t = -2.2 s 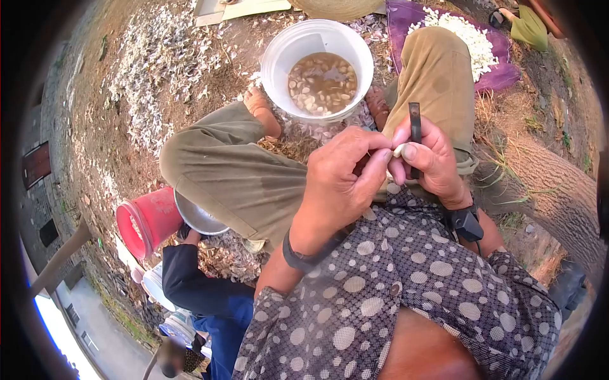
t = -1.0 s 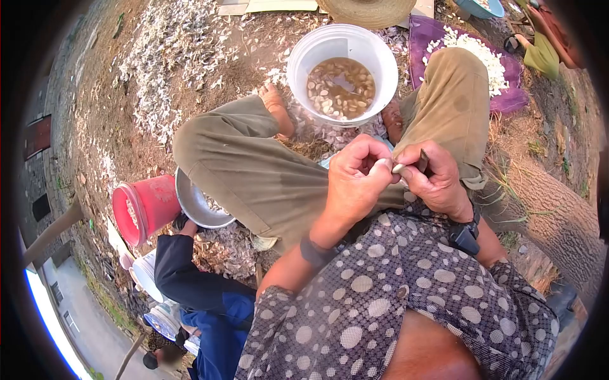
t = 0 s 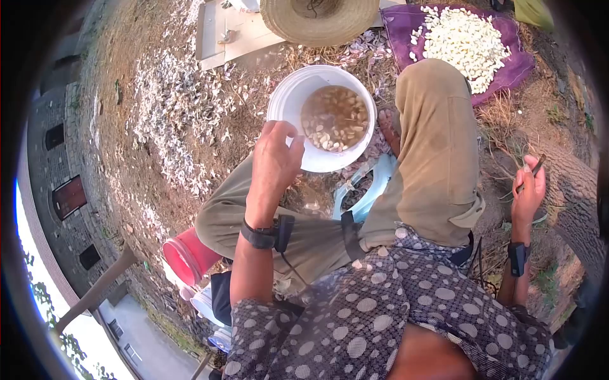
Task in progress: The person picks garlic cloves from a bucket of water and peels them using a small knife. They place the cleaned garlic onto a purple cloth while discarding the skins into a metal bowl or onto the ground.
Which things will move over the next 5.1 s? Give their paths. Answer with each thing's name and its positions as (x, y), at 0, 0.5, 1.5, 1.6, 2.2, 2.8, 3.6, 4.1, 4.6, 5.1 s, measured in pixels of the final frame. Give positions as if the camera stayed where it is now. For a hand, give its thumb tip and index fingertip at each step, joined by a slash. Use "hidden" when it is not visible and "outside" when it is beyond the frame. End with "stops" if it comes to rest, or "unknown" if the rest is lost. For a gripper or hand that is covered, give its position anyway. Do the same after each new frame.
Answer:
small dark knife: (531, 174) (526, 294) (423, 209) (403, 208) (348, 209) (331, 214) (367, 197) (373, 175) (376, 171) (338, 225)
garlic clove: hidden hidden (306, 152) (307, 170) (331, 226) (322, 230) hidden hidden hidden (325, 238)
left hand: (300, 138)/(293, 135) (349, 127)/(349, 125) (308, 155)/(306, 144) (310, 171)/(309, 159) (331, 228)/(326, 218) (327, 234)/(321, 222) outside outside outside (332, 246)/(322, 231)
right hand: (527, 165)/(526, 156) (520, 289)/(523, 284) (414, 209)/(402, 196) (392, 210)/(382, 200) (335, 217)/(336, 208) (327, 230)/(323, 213) (359, 202)/(357, 194) (364, 182)/(362, 173) (368, 179)/(367, 167) (328, 242)/(332, 229)

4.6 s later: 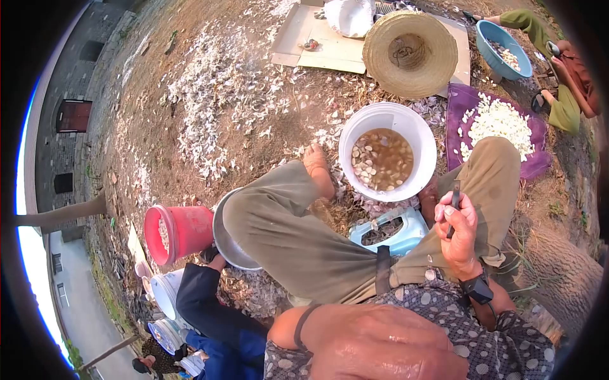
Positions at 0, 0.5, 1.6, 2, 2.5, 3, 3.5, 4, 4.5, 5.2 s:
small dark knife: (455, 202) (439, 231) (434, 239) (431, 245) (424, 233) (490, 230) (558, 206) (461, 252) (494, 232) (528, 250)
garlic clove: hidden (417, 244) (415, 240) (417, 239) (413, 237) (477, 232) hidden hidden hidden hidden
left hand: (437, 379)/outside (414, 254)/(417, 236) (416, 244)/(423, 235) (412, 236)/(421, 235) (398, 227)/(404, 239) (396, 223)/(400, 233) (426, 224)/(423, 221) (448, 242)/(442, 245) (412, 237)/(410, 234) (394, 158)/(396, 149)
right hand: (448, 207)/(446, 198) (423, 245)/(429, 235) (423, 244)/(423, 231) (419, 249)/(418, 236) (411, 243)/(409, 234) (479, 234)/(482, 222) (551, 203)/(552, 196) (448, 267)/(459, 247) (478, 231)/(483, 224) (523, 247)/(522, 240)

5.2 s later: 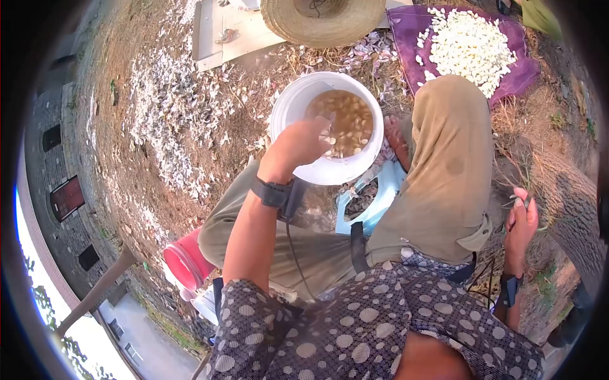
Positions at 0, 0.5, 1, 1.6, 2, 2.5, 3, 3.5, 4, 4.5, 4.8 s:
small dark knife: (526, 202) (530, 221) (525, 193) (349, 212) (367, 205) (376, 212) (372, 239) (362, 235) (356, 237) (360, 235) (387, 229)
garlic clove: hidden hidden hidden (336, 217) (348, 205) (356, 205) (349, 236) (348, 237) (341, 239) (342, 237) (367, 236)
left hand: (325, 142)/(326, 128) (365, 141)/(365, 137) (318, 137)/(324, 135) (335, 224)/(336, 212) (322, 188)/(319, 161) (308, 165)/(304, 158) (344, 239)/(346, 228) (339, 243)/(349, 239) (323, 230)/(331, 235) (312, 226)/(324, 232) (318, 244)/(327, 245)
right hand: (519, 199)/(518, 189) (523, 220)/(522, 213) (527, 175)/(523, 161) (338, 225)/(342, 214) (349, 213)/(359, 200) (355, 216)/(364, 201) (366, 247)/(370, 226) (358, 247)/(354, 229) (340, 243)/(341, 225) (345, 244)/(344, 229) (372, 236)/(368, 227)

